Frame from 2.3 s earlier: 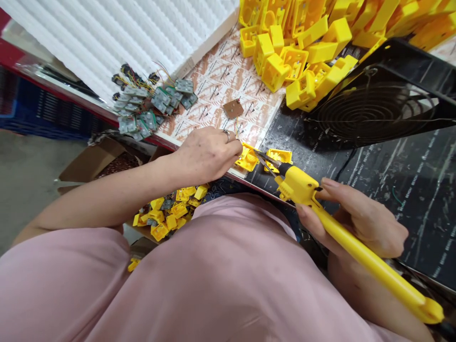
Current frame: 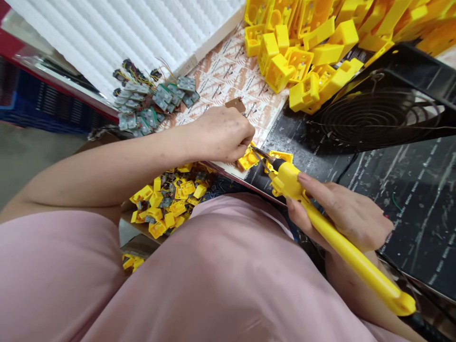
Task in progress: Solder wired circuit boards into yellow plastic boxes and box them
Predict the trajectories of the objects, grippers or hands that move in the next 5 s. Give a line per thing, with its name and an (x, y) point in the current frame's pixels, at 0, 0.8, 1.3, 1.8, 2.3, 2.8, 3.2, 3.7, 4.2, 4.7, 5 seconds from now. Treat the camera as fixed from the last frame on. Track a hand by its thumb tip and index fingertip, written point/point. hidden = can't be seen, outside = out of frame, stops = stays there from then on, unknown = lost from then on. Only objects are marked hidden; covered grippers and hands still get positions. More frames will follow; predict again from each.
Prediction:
yellow soldering gun: (303, 198) (310, 202) (347, 197) (305, 157) (282, 116) (264, 143) (289, 159) (339, 189) (318, 195) (328, 192) (342, 190)
yellow plastic box: (249, 159) (252, 159) (252, 158) (252, 158) (250, 155) (243, 174) stops
yellow plastic box: (280, 161) (280, 161) (280, 161) (277, 163) (264, 131) (252, 152) (256, 152) stops
wired green circuit board: hidden hidden hidden hidden (228, 150) (222, 160) stops
left hand: (240, 144)/(240, 148) (246, 143)/(245, 148) (244, 143)/(243, 147) (246, 143)/(244, 148) (233, 116)/(235, 119) (226, 142)/(231, 138) (238, 138)/(240, 141) (245, 141)/(247, 142) (251, 139)/(250, 142) stops
right hand: (290, 193)/(296, 167) (306, 200)/(309, 174) (317, 217)/(375, 171) (279, 175)/(278, 160) (261, 145)/(262, 125) (233, 175)/(240, 141) unknown

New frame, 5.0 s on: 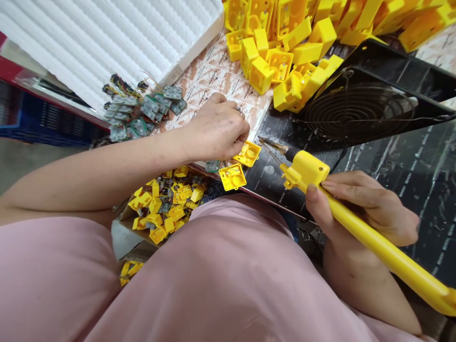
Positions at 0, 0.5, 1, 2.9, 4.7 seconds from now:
yellow soldering gun: (322, 188) (304, 192) (315, 193) (321, 195) (334, 199)
left hand: (241, 141)/(238, 143) (239, 142)/(237, 142) (239, 141)/(236, 143) (234, 146)/(232, 150) (231, 150)/(230, 149)
right hand: (302, 185)/(313, 181) (288, 189)/(301, 192) (300, 188)/(312, 194) (297, 197)/(321, 181) (316, 193)/(340, 185)

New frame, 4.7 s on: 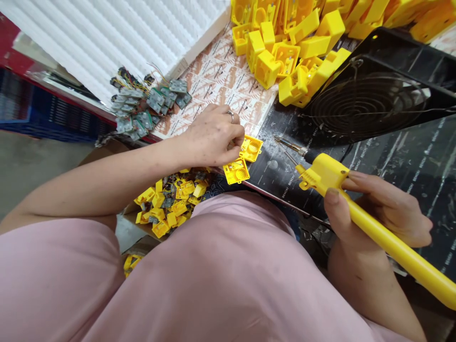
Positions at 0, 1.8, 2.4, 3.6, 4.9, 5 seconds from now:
yellow soldering gun: (339, 192) hidden (279, 131) (305, 156) (266, 150) (273, 152)
yellow plastic box: hidden (202, 121) (202, 121) (202, 121) (204, 129) (216, 138)
yellow plastic box: hidden (257, 143) (264, 152) (277, 169) hidden hidden
yellow plastic box: hidden hidden hidden (268, 145) (244, 156) (252, 158)
left hand: (234, 144)/(233, 143) (220, 166)/(230, 160) (202, 187)/(204, 180) (266, 146)/(283, 120) (200, 139)/(221, 126) (220, 147)/(227, 126)

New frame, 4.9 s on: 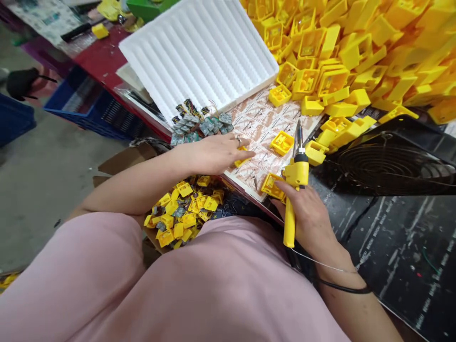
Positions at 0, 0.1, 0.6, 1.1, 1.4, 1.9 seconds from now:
yellow soldering gun: (295, 185) (302, 189) (331, 189) (333, 188) (310, 176) (293, 174)
yellow plastic box: (241, 156) (249, 165) (266, 172) (266, 172) (266, 172) (266, 182)
yellow plastic box: (273, 186) (280, 189) (286, 192) (285, 192) (284, 189) hidden
wired green circuit board: hidden hidden hidden (215, 61) (220, 25) (271, 125)
small black disc component: hidden hidden hidden (226, 89) (240, 81) hidden
left hand: (234, 162)/(253, 155) (250, 173)/(258, 156) (219, 127)/(231, 127) (226, 57)/(209, 58) (231, 21)/(227, 30) (268, 127)/(274, 122)
right hand: (275, 200)/(277, 184) (280, 200)/(281, 186) (291, 202)/(303, 183) (295, 199)/(304, 180) (272, 191)/(284, 171) (268, 190)/(268, 170)

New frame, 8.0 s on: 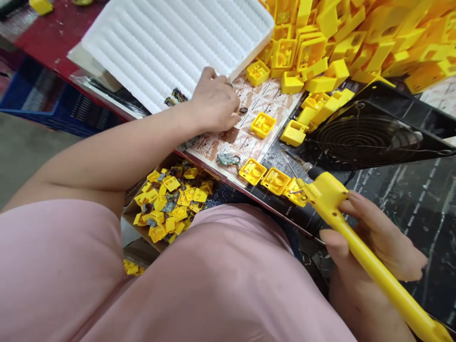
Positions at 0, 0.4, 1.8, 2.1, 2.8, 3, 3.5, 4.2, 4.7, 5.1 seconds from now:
yellow soldering gun: (335, 211) (346, 199) (311, 173) (311, 182) (315, 217) (316, 227) (320, 226) (329, 225) (341, 226) (318, 230)
yellow plastic box: (275, 181) (275, 181) (275, 182) (265, 175) stops
wired green circuit board: (228, 159) (228, 159) (233, 165) hidden hidden hidden hidden hidden (239, 159) hidden
small black disc component: (243, 110) (260, 90) hidden hidden hidden hidden hidden hidden hidden hidden
left hand: (235, 115)/(227, 119) (252, 101)/(246, 102) (262, 157)/(259, 159) (250, 161)/(252, 164) (258, 164)/(256, 165) (259, 163)/(255, 165) (260, 163)/(254, 164) (259, 162)/(254, 163) (257, 165)/(253, 167) (250, 171)/(245, 172)
right hand: (319, 230)/(353, 195) (304, 203)/(319, 180) (268, 192)/(282, 176) (270, 191)/(278, 180) unknown

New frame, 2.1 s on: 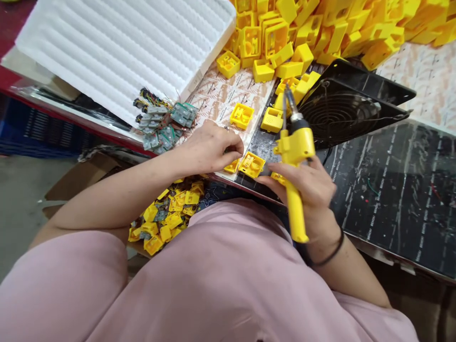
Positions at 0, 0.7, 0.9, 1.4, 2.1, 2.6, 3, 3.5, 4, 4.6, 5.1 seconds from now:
yellow soldering gun: (294, 163) (302, 196) (304, 205) (307, 202) (315, 201) (325, 199) (306, 207) (311, 205) (308, 204) (304, 204) (325, 195)
left hand: (235, 154)/(238, 157) (243, 156)/(242, 157) (244, 155)/(241, 158) (245, 155)/(240, 157) (244, 154)/(239, 156) (242, 157)/(239, 160) (237, 164)/(232, 166) stops

